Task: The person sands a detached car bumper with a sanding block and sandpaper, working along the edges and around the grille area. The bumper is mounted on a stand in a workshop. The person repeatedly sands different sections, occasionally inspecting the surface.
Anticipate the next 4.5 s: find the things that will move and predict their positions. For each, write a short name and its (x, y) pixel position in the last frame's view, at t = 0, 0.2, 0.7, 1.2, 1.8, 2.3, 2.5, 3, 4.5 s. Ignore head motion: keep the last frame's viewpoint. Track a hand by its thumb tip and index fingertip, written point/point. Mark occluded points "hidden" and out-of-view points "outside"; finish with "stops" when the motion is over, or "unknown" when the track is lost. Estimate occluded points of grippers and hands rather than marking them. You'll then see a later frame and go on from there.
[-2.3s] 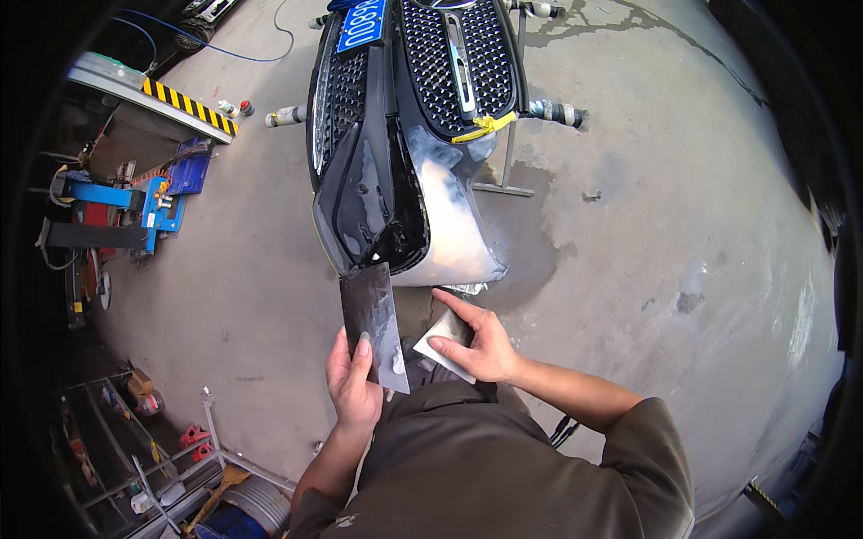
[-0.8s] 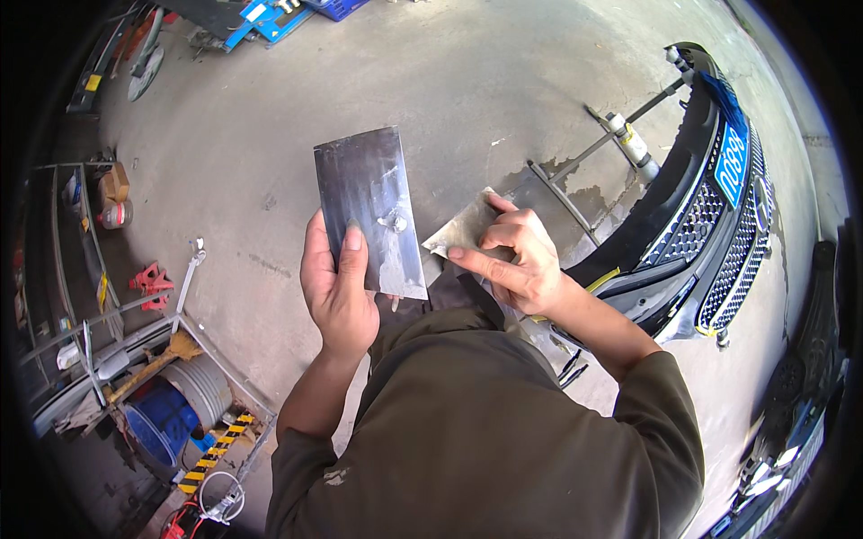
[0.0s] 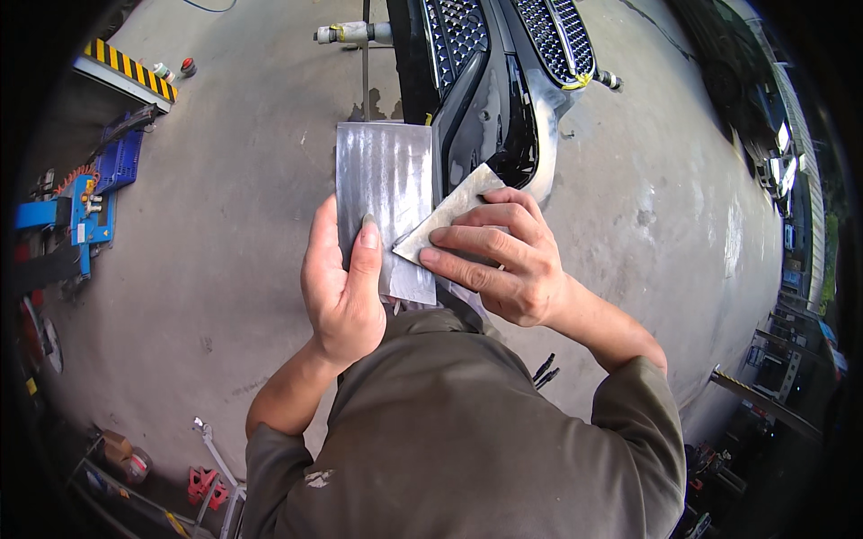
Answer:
long steel putty palette: (386, 205) (471, 203) (616, 177) (623, 121) (632, 106) (592, 105) (580, 88) (471, 150) (533, 125)
small metal putty scraper: (452, 218) (544, 230) (651, 204) (652, 155) (661, 114) (644, 106) (620, 94) (556, 34) (501, 33)
left hand: (362, 226)/(363, 182) (464, 216)/(453, 176) (611, 181)/(604, 158) (618, 128)/(608, 107) (633, 118)/(615, 96) (592, 111)/(569, 98) (583, 104)/(559, 87) (485, 164)/(467, 161) (532, 129)/(518, 130)
right hand: (465, 278)/(434, 254) (554, 270)/(535, 248) (648, 238)/(646, 219) (655, 187)/(645, 167) (669, 145)/(660, 130) (655, 132)/(642, 122) (644, 126)/(625, 116) (572, 50)/(558, 48) (512, 57)/(497, 52)

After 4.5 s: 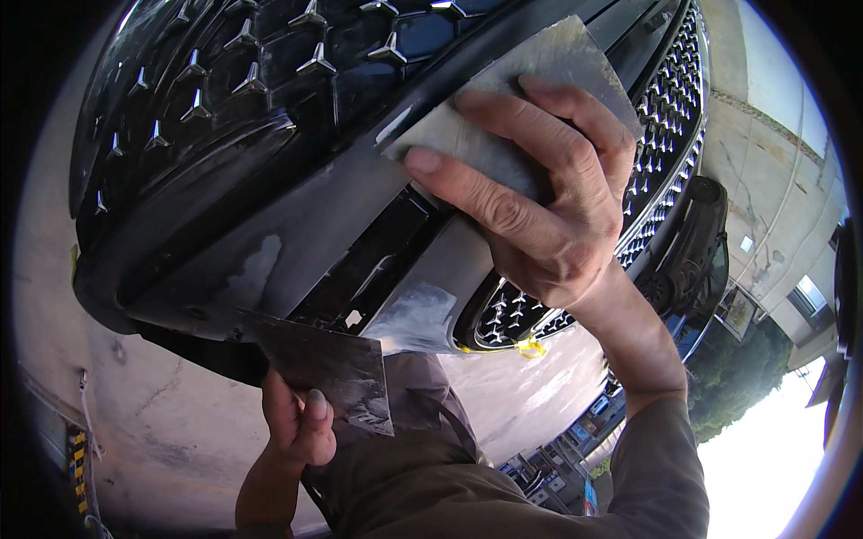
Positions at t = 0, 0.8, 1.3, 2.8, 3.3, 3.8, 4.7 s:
long steel putty palette: (332, 371) (346, 368) (346, 366) (339, 368) (338, 368) (332, 372) (308, 356)
small metal putty scraper: (515, 115) (508, 100) (510, 105) (508, 114) (513, 112) (511, 115) (449, 402)
left hand: (312, 396)/(302, 343) (329, 393)/(319, 340) (327, 395)/(318, 341) (323, 398)/(313, 341) (319, 398)/(314, 340) (310, 398)/(306, 341) (291, 412)/(278, 344)
right hand: (457, 195)/(412, 164) (456, 186)/(410, 142) (462, 184)/(407, 146) (461, 191)/(407, 157) (454, 192)/(405, 159) (462, 189)/(408, 157) (424, 471)/(399, 521)

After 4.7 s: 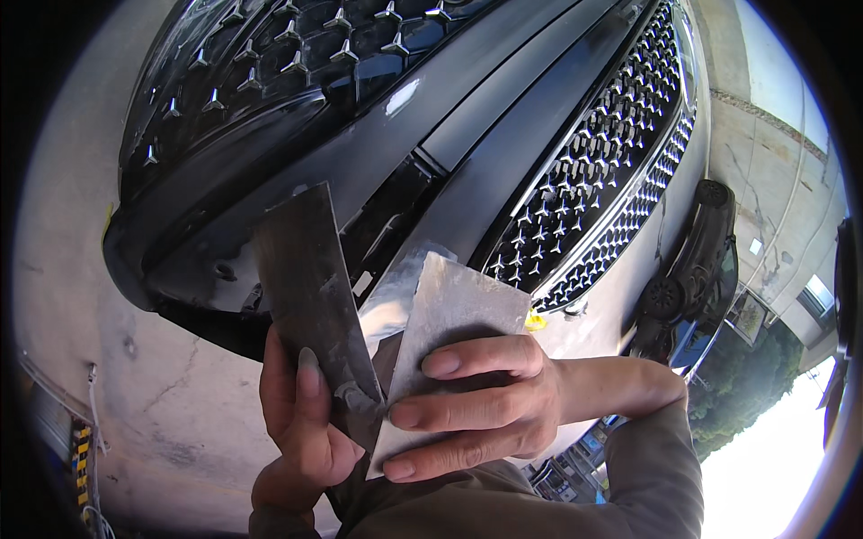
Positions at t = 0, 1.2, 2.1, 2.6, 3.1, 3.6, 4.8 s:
long steel putty palette: (318, 317) (212, 339) (229, 331) (236, 330) (226, 336) (222, 351) outside
small metal putty scraper: (448, 350) (460, 158) (455, 146) (464, 148) (445, 139) (468, 156) outside
left hand: (298, 368)/(291, 306) (220, 390)/(189, 345) (236, 387)/(200, 336) (254, 388)/(214, 340) (237, 390)/(200, 343) (235, 404)/(202, 359) outside
right hand: (423, 426)/(394, 467) (441, 224)/(386, 195) (436, 217)/(379, 184) (435, 211)/(384, 181) (423, 214)/(359, 180) (428, 234)/(372, 202) outside

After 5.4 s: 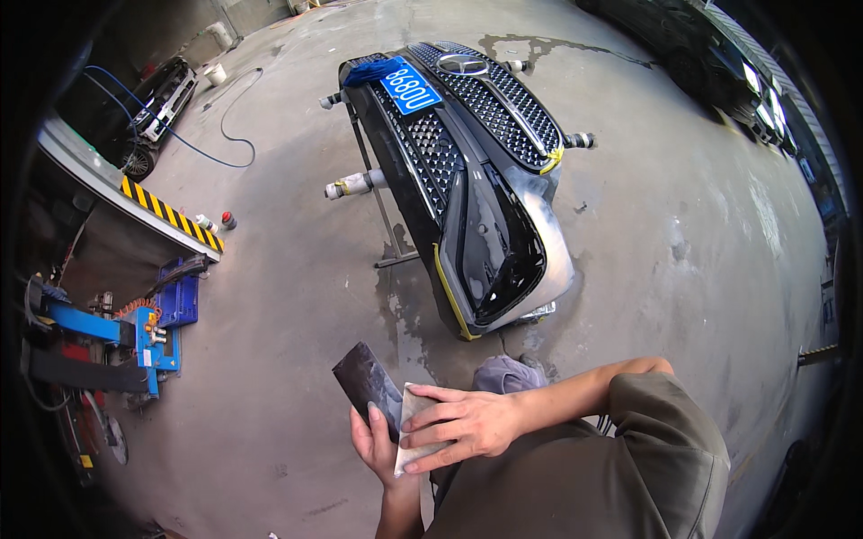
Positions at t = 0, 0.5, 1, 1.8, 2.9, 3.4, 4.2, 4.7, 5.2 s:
long steel putty palette: (372, 387) (240, 303) (278, 163) (388, 76) stops
small metal putty scraper: (425, 427) (333, 279) (328, 186) (435, 169) (487, 193) stops
left hand: (369, 413)/(368, 389) (236, 328)/(232, 309) (267, 172)/(271, 163) (376, 79)/(385, 81) (398, 69)/(395, 82) stops
right hand: (451, 453)/(409, 469) (357, 313)/(313, 296) (317, 215)/(300, 193) (435, 174)/(441, 162) (472, 194)/(481, 181) stops

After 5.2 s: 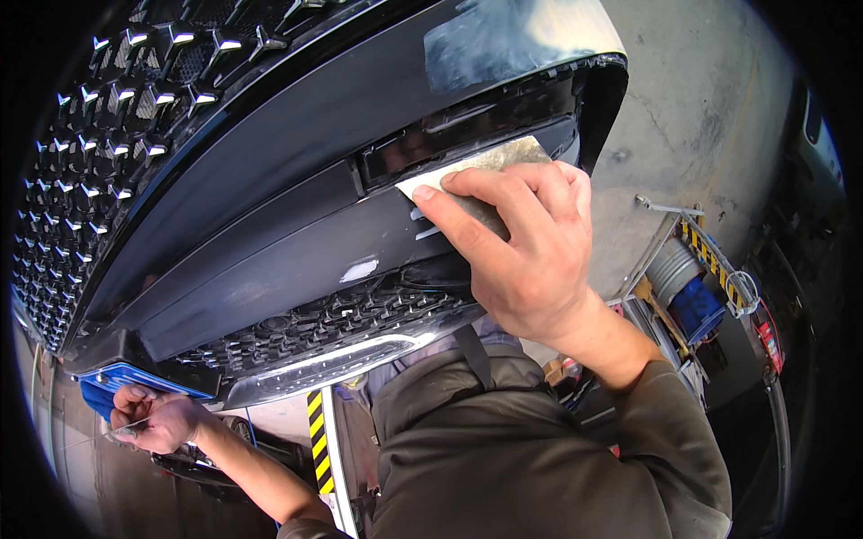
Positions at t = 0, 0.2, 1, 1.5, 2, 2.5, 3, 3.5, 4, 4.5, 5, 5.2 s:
long steel putty palette: (125, 427) (124, 426) (125, 430) (124, 430) (125, 426) (103, 418) (233, 463) (392, 459) (465, 473) (480, 425) (582, 473) (617, 452)
small metal putty scraper: (477, 177) (476, 183) (474, 186) (452, 205) (513, 201) (509, 292) (489, 413) (482, 455) (531, 461) (550, 425) (658, 453) (667, 432)
left hand: (116, 434)/(127, 402) (117, 433)/(129, 402) (117, 433)/(127, 400) (118, 434)/(128, 404) (116, 432)/(127, 399) (110, 421)/(123, 393) (256, 479)/(265, 463) (390, 491)/(384, 441) (463, 488)/(456, 464) (472, 448)/(460, 421) (582, 475)/(566, 477) (614, 454)/(604, 454)
right hand: (463, 240)/(434, 197) (470, 245)/(440, 204) (472, 249)/(446, 204) (454, 260)/(430, 213) (542, 243)/(516, 208) (510, 345)/(489, 319) (507, 433)/(488, 442) (496, 488)/(472, 498) (530, 459)/(512, 456) (538, 444)/(501, 399) (658, 442)/(640, 468) (662, 429)/(645, 446)

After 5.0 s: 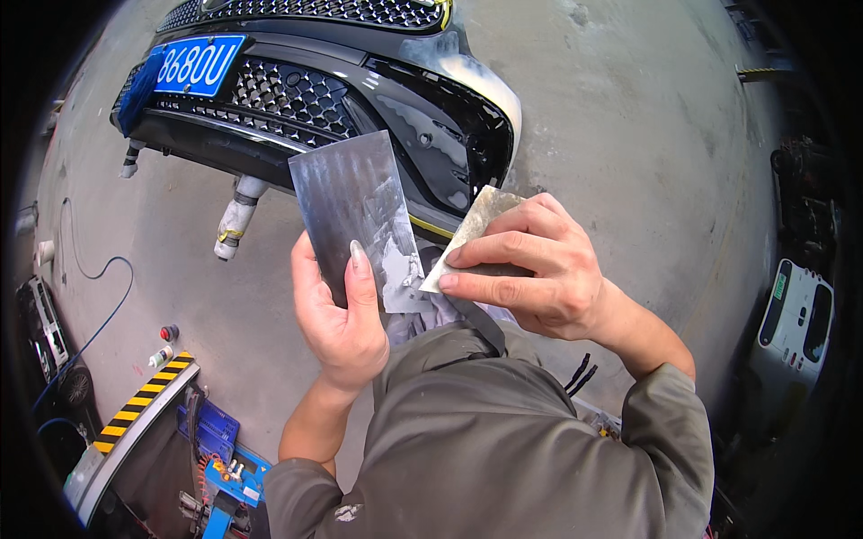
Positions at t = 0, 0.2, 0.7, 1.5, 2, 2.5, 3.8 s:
long steel putty palette: (359, 218) (418, 281) (514, 309) (631, 142) (572, 77) (579, 41) (502, 107)
small metal putty scraper: (475, 240) (508, 303) (609, 292) (680, 189) (620, 63) (616, 26) (514, 15)
left hand: (356, 256)/(339, 216) (415, 314)/(398, 272) (509, 336)/(496, 299) (634, 153)/(615, 129) (582, 99)/(542, 77) (605, 57)/(577, 60) (530, 107)/(507, 135)
right hand: (489, 293)/(450, 278) (511, 355)/(475, 346) (599, 336)/(584, 333) (687, 224)/(679, 222) (644, 88)/(621, 81) (646, 55)/(639, 64) (557, 17)/(551, 35)

